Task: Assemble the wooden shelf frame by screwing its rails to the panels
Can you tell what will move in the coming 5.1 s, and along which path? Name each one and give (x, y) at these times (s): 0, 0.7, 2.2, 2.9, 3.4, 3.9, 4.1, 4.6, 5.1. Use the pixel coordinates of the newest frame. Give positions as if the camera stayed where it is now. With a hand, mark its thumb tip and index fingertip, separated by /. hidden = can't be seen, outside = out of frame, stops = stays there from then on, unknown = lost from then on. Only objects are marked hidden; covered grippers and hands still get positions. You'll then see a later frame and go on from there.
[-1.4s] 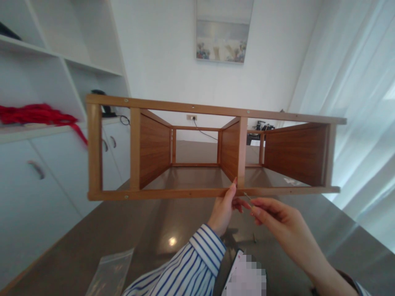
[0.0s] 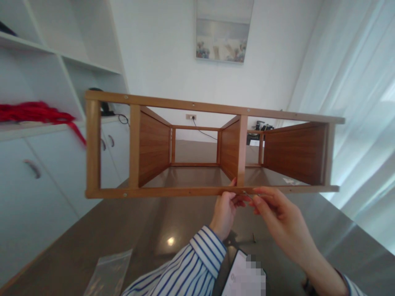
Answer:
left hand: (235, 195)/(239, 180) (234, 194)/(241, 187) (234, 194)/(241, 187) (234, 195)/(240, 189) (234, 195)/(241, 187) (237, 200)/(240, 186) (237, 196)/(239, 187) (233, 193)/(234, 190) (234, 193)/(233, 187)
right hand: (256, 201)/(253, 192) (255, 203)/(252, 206) (253, 215)/(245, 196) (250, 209)/(244, 201) (250, 202)/(245, 202) (256, 196)/(250, 196) (256, 197)/(251, 198) (255, 197)/(251, 198) (251, 205)/(247, 197)

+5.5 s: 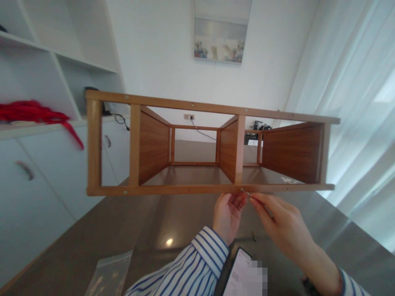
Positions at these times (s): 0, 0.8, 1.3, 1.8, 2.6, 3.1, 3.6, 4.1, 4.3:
right hand: (256, 206)/(248, 198) (250, 202)/(247, 200) (249, 210)/(243, 197) (246, 205)/(243, 201) (254, 191)/(249, 190) (256, 207)/(248, 198) (260, 209)/(248, 201) (249, 205)/(242, 201) (249, 202)/(242, 197)

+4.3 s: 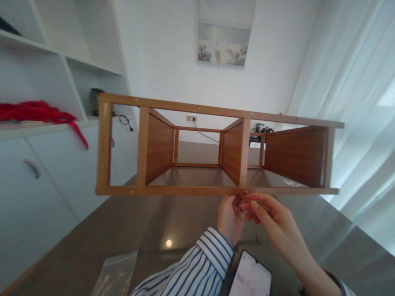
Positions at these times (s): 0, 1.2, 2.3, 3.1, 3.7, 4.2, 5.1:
metal hex key: (256, 201) (248, 196) (251, 195) (251, 201) (249, 203) (248, 197) (250, 196)
right hand: (254, 204)/(247, 199) (252, 203)/(249, 204) (266, 208)/(254, 198) (253, 204)/(247, 201) (254, 211)/(245, 200) (252, 204)/(249, 206) (257, 206)/(250, 198)

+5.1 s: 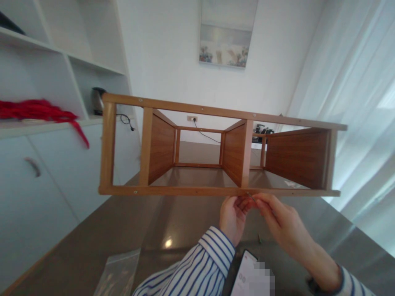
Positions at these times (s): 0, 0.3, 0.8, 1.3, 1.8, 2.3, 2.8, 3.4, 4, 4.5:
left hand: (238, 196)/(242, 193) (238, 195)/(242, 193) (238, 196)/(241, 194) (238, 197)/(241, 195) (238, 196)/(242, 195) (243, 196)/(239, 181) (241, 189)/(243, 185) (238, 189)/(244, 192) (234, 188)/(247, 205) (235, 188)/(247, 206)
right hand: (259, 206)/(252, 198) (264, 210)/(253, 199) (267, 210)/(256, 203) (267, 208)/(256, 204) (264, 207)/(255, 203) (262, 207)/(255, 201) (263, 206)/(257, 205) (262, 206)/(255, 203) (262, 206)/(255, 203) (259, 207)/(254, 202)

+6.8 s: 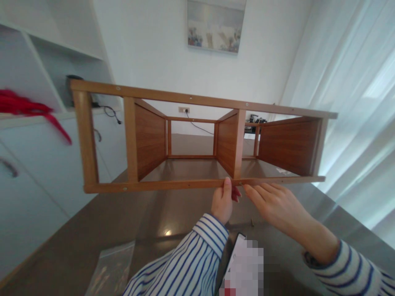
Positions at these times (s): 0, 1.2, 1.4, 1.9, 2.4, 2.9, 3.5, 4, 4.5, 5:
wooden shelf frame: (226, 144) (226, 146) (226, 147) (219, 150) (219, 156) (219, 160) (218, 160) (215, 160) stops
metal hex key: (243, 186) (253, 192) (269, 206) (281, 226) (283, 226) (287, 231) stops
left hand: (227, 178)/(239, 196) (226, 178)/(237, 195) (228, 178)/(237, 194) (219, 180)/(224, 185) (219, 184)/(224, 188) (218, 190)/(221, 193) (218, 189)/(219, 199) (247, 196)/(244, 192) (244, 199)/(242, 199) (245, 199)/(241, 200)
right hand: (254, 198)/(246, 191) (260, 202)/(255, 198) (277, 215)/(270, 209) (287, 240)/(279, 236) (289, 242)/(281, 237) (300, 189)/(301, 183) (294, 185)/(295, 185) (291, 189)/(291, 192) (297, 189)/(299, 194) (256, 219)/(257, 221)

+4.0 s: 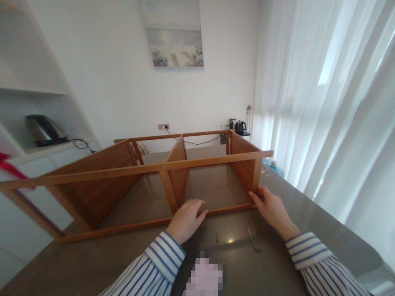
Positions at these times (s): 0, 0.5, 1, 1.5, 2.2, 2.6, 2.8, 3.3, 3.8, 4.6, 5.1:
wooden shelf frame: (176, 181) (175, 180) (175, 180) (174, 175) (168, 167) (168, 162) (168, 162) (168, 163) (169, 163) (174, 162) (175, 162)
metal screw: (217, 238) (217, 238) (218, 235) (256, 211) (276, 204) (258, 195) (259, 196) (258, 197) (257, 200) stops
left hand: (208, 212)/(208, 208) (209, 215)/(210, 214) (210, 215)/(209, 216) (210, 212)/(206, 212) (204, 207)/(200, 199) (196, 202)/(195, 192) (196, 203)/(196, 193) (232, 217)/(234, 212) (249, 202)/(248, 183) (251, 198)/(252, 185) (251, 198)/(254, 188)
right hand: (253, 195)/(256, 196) (254, 195)/(259, 198) (218, 236)/(222, 237) (257, 213)/(258, 217) (278, 200)/(276, 196) (263, 201)/(258, 193) (265, 198)/(261, 199) (264, 197)/(262, 203) (265, 201)/(262, 206) (264, 201)/(257, 197) (262, 200)/(255, 197)

